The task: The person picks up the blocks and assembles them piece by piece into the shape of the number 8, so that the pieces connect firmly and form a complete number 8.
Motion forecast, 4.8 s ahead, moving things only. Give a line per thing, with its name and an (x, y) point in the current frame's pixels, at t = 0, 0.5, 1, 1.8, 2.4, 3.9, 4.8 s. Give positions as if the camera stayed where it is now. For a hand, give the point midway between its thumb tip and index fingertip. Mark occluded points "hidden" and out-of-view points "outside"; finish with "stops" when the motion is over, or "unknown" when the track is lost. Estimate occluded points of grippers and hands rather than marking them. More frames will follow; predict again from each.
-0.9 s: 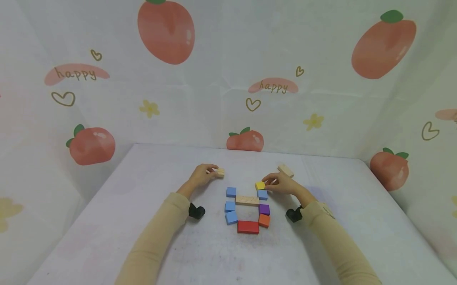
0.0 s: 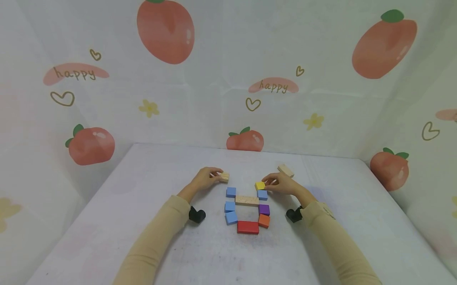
small natural wood cube: (225, 177) (228, 178) (231, 179) (233, 182) stops
left hand: (220, 176) (224, 177) (226, 179) (229, 181) stops

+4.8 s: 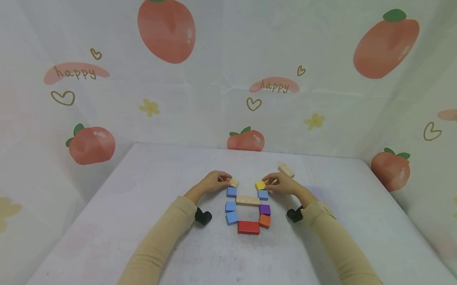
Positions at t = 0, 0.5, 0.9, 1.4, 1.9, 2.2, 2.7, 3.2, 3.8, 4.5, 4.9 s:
natural wood rectangular block: (286, 170) (286, 170) (286, 170) (286, 170) (286, 170) (286, 170) (286, 171) (286, 171) (284, 171) (278, 169) (275, 169)
right hand: (262, 186) (264, 185) (270, 181) (285, 173) (291, 173) (290, 174) (290, 175) (290, 176) (288, 174) (281, 172) (279, 172)

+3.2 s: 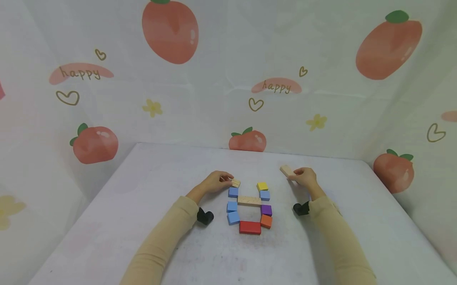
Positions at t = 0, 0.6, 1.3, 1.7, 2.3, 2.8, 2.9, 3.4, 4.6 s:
natural wood rectangular block: (288, 172) (286, 171) (280, 169) (277, 169) (271, 168) (266, 169) (264, 170) (260, 172) (251, 176)
right hand: (292, 176) (289, 175) (283, 173) (281, 172) (275, 171) (270, 172) (268, 173) (264, 174) (255, 177)

